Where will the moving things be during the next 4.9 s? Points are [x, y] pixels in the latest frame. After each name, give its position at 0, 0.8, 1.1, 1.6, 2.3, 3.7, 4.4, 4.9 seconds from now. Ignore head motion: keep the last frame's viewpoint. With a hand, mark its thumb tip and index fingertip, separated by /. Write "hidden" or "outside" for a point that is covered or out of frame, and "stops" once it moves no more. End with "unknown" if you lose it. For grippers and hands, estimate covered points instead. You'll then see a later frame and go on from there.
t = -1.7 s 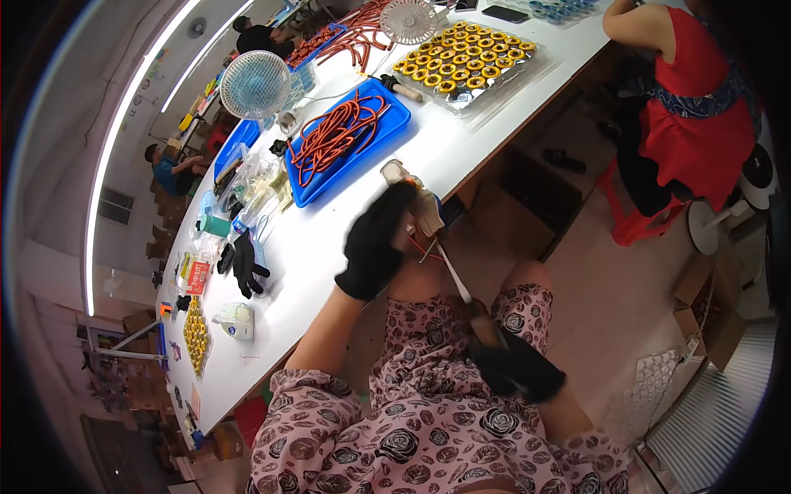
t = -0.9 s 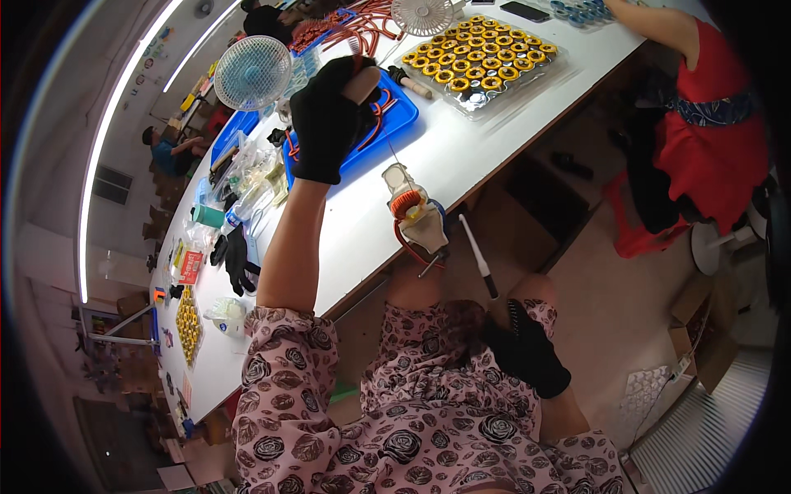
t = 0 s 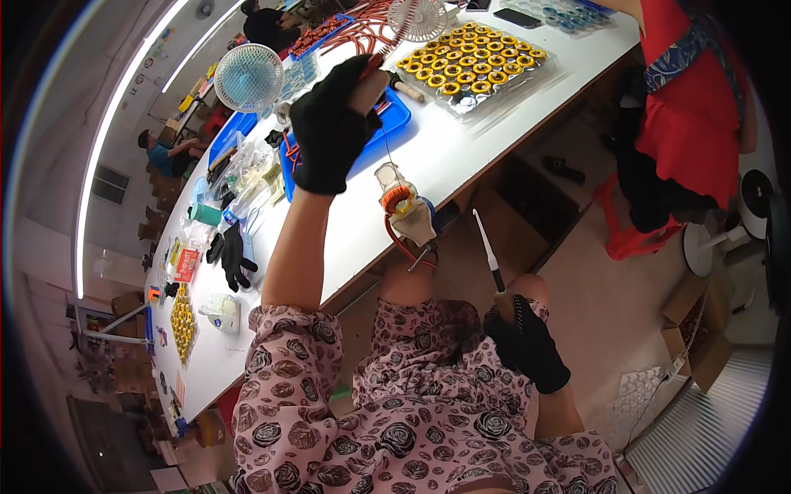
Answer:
wooden-handled hook tool: [498, 279] [429, 250] [511, 359] [448, 268] [436, 255] [442, 260] [466, 298] [460, 303]
copper wire with red sleeve: [381, 59] [369, 149] [496, 301] [365, 120] [360, 101] [363, 140] [414, 238] [412, 265]
left hand: [384, 86]/[375, 66] [371, 156]/[371, 159] [424, 259]/[451, 235] [378, 130]/[380, 128] [382, 114]/[380, 107] [379, 153]/[383, 145] [411, 236]/[400, 212] [433, 281]/[429, 278]
right hand: [489, 334]/[492, 313] [431, 294]/[436, 294] [507, 399]/[505, 387] [446, 316]/[455, 297] [436, 298]/[442, 298] [444, 306]/[447, 301] [480, 344]/[471, 340] [489, 337]/[491, 347]

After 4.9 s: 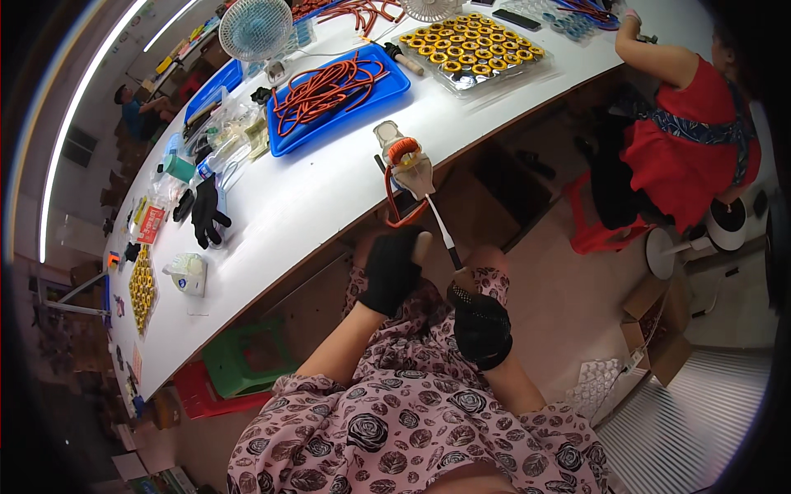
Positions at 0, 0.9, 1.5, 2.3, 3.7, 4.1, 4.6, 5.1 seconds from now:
wooden-handled hook tool: [455, 258] [447, 249] [503, 337] [495, 256] [435, 196] [500, 353] [498, 267] [463, 223]
copper wire with red sleeve: [408, 219] [404, 210] [388, 129] outside [367, 95] [364, 78] [358, 43] [463, 69]
left hand: [425, 237]/[420, 236] [411, 228]/[405, 223] [415, 232]/[426, 206] outside [386, 100]/[389, 103] [427, 212]/[452, 187] [368, 69]/[368, 55] [427, 71]/[435, 51]
right hand: [481, 295]/[485, 303] [459, 293]/[455, 281] [498, 368]/[502, 354] [487, 295]/[491, 288] [441, 239]/[445, 238] [512, 379]/[506, 369] [498, 305]/[497, 298] [468, 265]/[468, 259]

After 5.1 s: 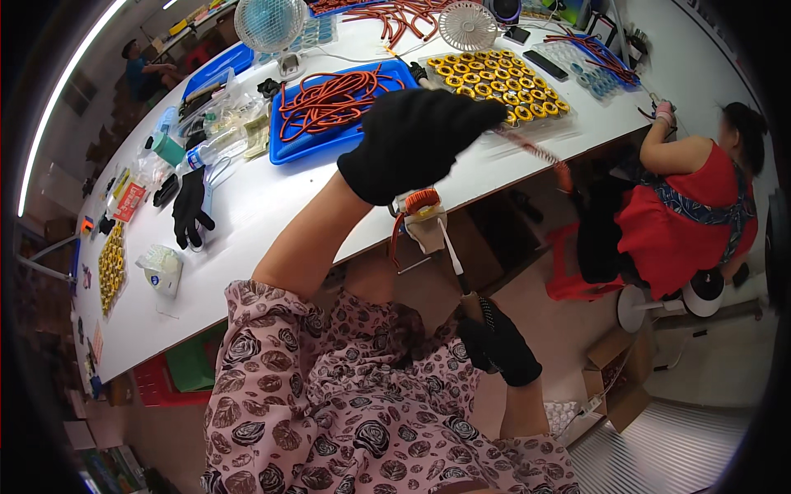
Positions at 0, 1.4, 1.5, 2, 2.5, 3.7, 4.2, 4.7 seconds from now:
wooden-handled hook tool: [463, 283] [457, 271] [448, 251] [483, 347] [496, 289] [472, 346] [481, 287] [457, 267]
copper wire with red sleeve: [509, 135] [388, 100] [394, 116] [470, 263] [372, 67] [458, 265] [374, 78] [407, 136]
left hand: [470, 125]/[485, 106] [400, 113]/[402, 111] [406, 125]/[407, 123] [408, 210]/[399, 163] [381, 79]/[386, 74] [402, 208]/[408, 165] [383, 85]/[388, 81] [412, 150]/[411, 133]
right hand: [463, 325]/[462, 318] [457, 313]/[458, 312] [448, 294]/[450, 291] [482, 379]/[476, 374] [477, 335]/[491, 308] [473, 381]/[471, 369] [471, 331]/[483, 311] [455, 322]/[457, 307]

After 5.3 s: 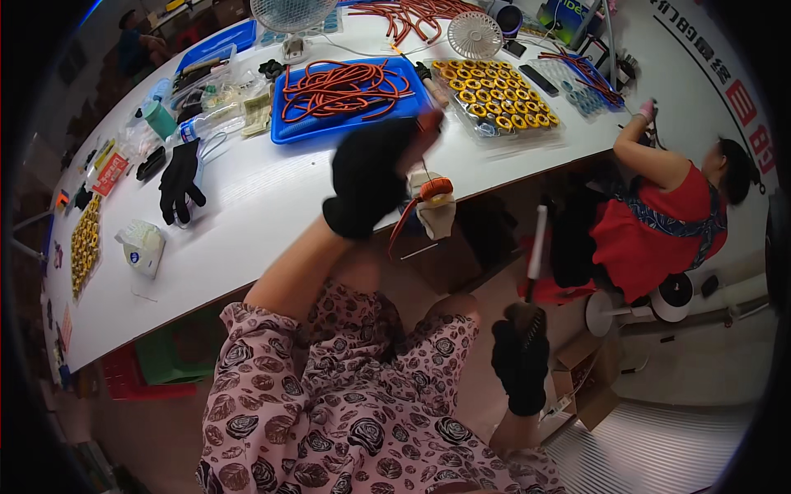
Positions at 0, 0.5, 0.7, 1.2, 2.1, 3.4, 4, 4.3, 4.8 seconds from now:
wooden-handled hook tool: [530, 289] [449, 238] [457, 257] [454, 243] [449, 228] [451, 227] [517, 334] [510, 289] [498, 274]
copper wire with red sleeve: [429, 121] [391, 91] [535, 152] [397, 114] [409, 121] [410, 125] [496, 265] [402, 90] [405, 80]
left hand: [426, 145]/[428, 127] [407, 105]/[406, 97] [474, 118]/[496, 99] [411, 120]/[414, 118] [423, 130]/[423, 128] [423, 134]/[424, 131] [427, 251]/[457, 238] [399, 97]/[397, 82] [402, 91]/[399, 83]
right hand: [504, 323]/[518, 313] [448, 282]/[448, 272] [454, 297]/[453, 288] [452, 287]/[452, 280] [449, 271]/[448, 267] [453, 269]/[452, 263] [496, 361]/[513, 348] [487, 327]/[498, 317] [481, 310]/[486, 306]

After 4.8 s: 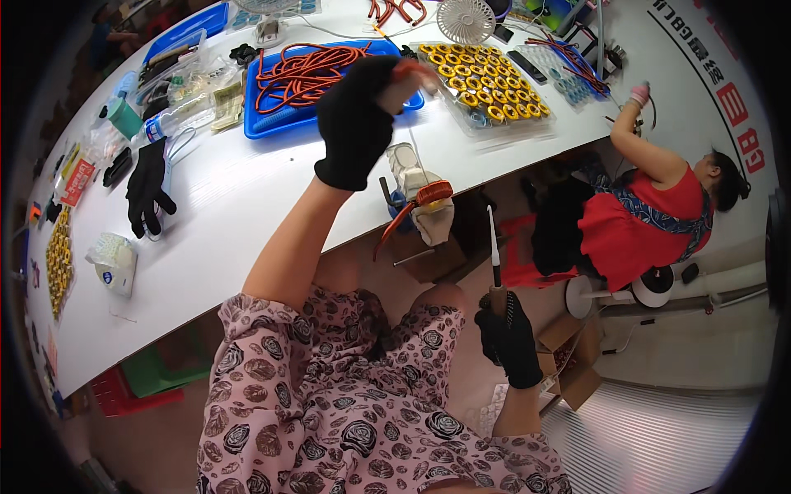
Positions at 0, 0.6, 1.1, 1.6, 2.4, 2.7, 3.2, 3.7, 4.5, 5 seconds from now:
wooden-handled hook tool: [497, 275] [460, 251] [561, 340] [478, 287] [464, 247] [464, 258] [472, 255] [576, 335] [472, 246] [541, 336]
copper wire with red sleeve: [412, 69] [407, 112] [488, 253] [376, 93] [337, 102] [349, 84] [400, 113] [493, 296] [416, 121] [488, 288]
left hand: [407, 82]/[404, 72] [419, 133]/[416, 121] [450, 277]/[482, 259] [393, 98]/[397, 95] [362, 99]/[360, 91] [375, 88]/[374, 79] [416, 120]/[415, 110] [448, 274]/[478, 257] [426, 134]/[429, 130] [446, 267]/[473, 248]
right hand: [480, 314]/[483, 307] [462, 296]/[464, 284] [530, 359]/[536, 351] [469, 324]/[474, 316] [466, 295]/[460, 287] [455, 301]/[458, 292] [467, 301]/[474, 287] [531, 363]/[535, 355] [468, 292]/[478, 279] [502, 374]/[508, 363]

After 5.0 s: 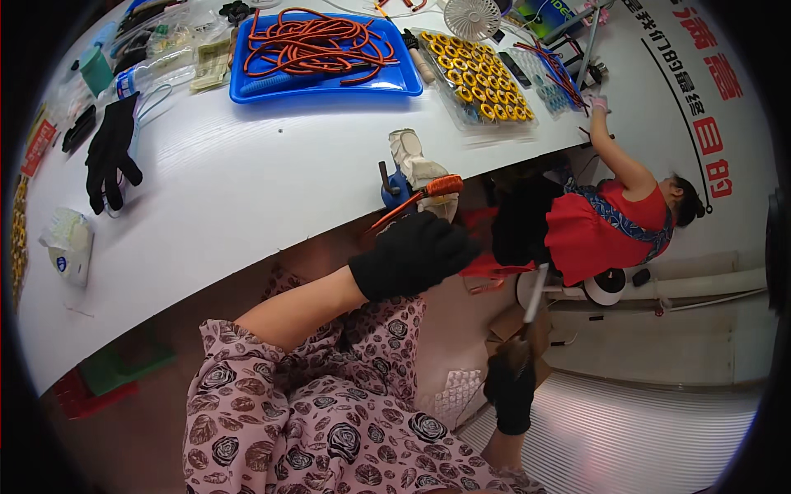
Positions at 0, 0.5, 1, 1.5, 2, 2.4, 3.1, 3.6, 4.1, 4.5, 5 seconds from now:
wooden-handled hook tool: [524, 329] [473, 274] [463, 245] [557, 327] [480, 268] [488, 269] [471, 239] [491, 334] [546, 324] [474, 257] [469, 238]
copper wire with red sleeve: [484, 282] [405, 97] [423, 115] [483, 288] [415, 99] [458, 108] [433, 122] [496, 270] [421, 167] [431, 111] [429, 107]
left hand: [443, 259]/[473, 243] [422, 107]/[423, 99] [433, 133]/[432, 120] [440, 261]/[468, 246] [425, 111]/[427, 100] [449, 124]/[450, 106] [442, 137]/[441, 130] [445, 261]/[485, 244] [424, 191]/[430, 170] [435, 125]/[435, 119] [436, 123]/[436, 118]
right hand: [488, 364]/[493, 353] [465, 310]/[471, 303] [457, 293]/[463, 276] [511, 349]/[516, 340] [469, 310]/[475, 302] [474, 307]/[478, 302] [464, 277]/[470, 261] [475, 369]/[484, 357] [521, 348]/[515, 347] [467, 296]/[472, 286] [464, 277]/[467, 269]

